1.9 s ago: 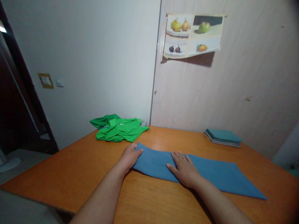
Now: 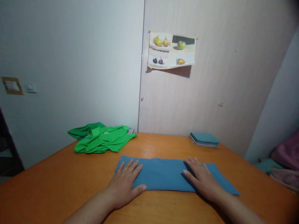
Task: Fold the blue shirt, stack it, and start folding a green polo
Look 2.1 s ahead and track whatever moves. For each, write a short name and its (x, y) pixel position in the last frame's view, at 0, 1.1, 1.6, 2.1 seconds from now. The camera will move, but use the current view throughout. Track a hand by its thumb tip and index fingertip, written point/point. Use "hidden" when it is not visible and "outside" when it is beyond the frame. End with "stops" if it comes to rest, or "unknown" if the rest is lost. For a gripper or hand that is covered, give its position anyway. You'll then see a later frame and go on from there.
blue shirt: (171, 174) (166, 160) (165, 160) (171, 168)
left hand: (145, 187)/(144, 167) (144, 152)/(142, 147) (138, 149)/(138, 149) (128, 176)/(130, 175)
right hand: (184, 173)/(185, 161) (189, 155)/(186, 151) (195, 153)/(194, 152) (218, 185)/(211, 178)

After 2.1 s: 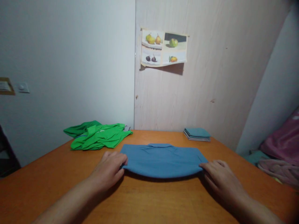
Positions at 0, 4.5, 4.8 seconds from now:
blue shirt: (162, 161) (162, 173) (165, 175)
left hand: (121, 169)/(124, 168) (107, 181)/(108, 178) (122, 172)/(123, 165)

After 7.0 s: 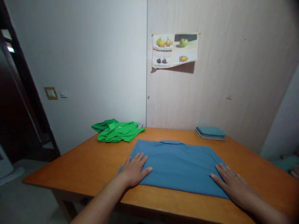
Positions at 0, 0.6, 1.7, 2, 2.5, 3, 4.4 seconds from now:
blue shirt: (174, 166) (174, 166) (175, 162) (174, 156) (173, 150) stops
left hand: (152, 169)/(147, 158) (147, 169)/(144, 158) (130, 174)/(135, 173) (133, 162)/(134, 164) (142, 138)/(140, 139) (145, 138)/(142, 138) (140, 137)/(141, 136)
right hand: (216, 183)/(212, 173) (216, 179)/(215, 169) (245, 194)/(236, 186) (235, 175)/(234, 179) (215, 147)/(214, 150) (207, 143)/(209, 148) (210, 144)/(215, 143)

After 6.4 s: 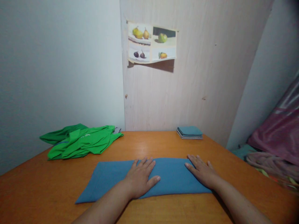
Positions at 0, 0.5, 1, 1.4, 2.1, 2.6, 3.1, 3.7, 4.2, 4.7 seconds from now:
right hand: (187, 164)/(188, 156) (162, 166)/(163, 155) (173, 169)/(177, 159) (188, 167)/(192, 158) (151, 170)/(156, 160) (150, 176)/(155, 162) (150, 175)/(155, 161) (142, 172)/(149, 158) (138, 180)/(146, 163) (137, 181)/(144, 164)

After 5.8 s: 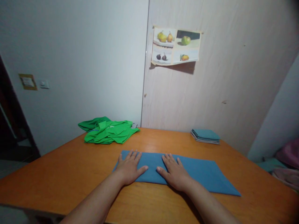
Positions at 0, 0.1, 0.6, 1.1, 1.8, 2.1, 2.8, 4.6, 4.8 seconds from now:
blue shirt: (173, 170) (173, 170) (173, 170) (175, 171) (178, 172) (180, 173) (187, 173) (174, 172) (174, 172)

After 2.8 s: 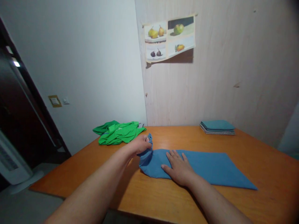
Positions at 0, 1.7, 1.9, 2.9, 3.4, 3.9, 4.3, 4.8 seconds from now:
blue shirt: (192, 167) (183, 166) (183, 166) (199, 167) (199, 167) (196, 167) (197, 168) (200, 169)
left hand: (150, 149)/(148, 145) (133, 155)/(134, 153) (137, 152)/(136, 150) (167, 158)/(165, 155) (173, 155)/(168, 156) (161, 148)/(164, 149) (167, 158)/(173, 158) (166, 157)/(172, 154)

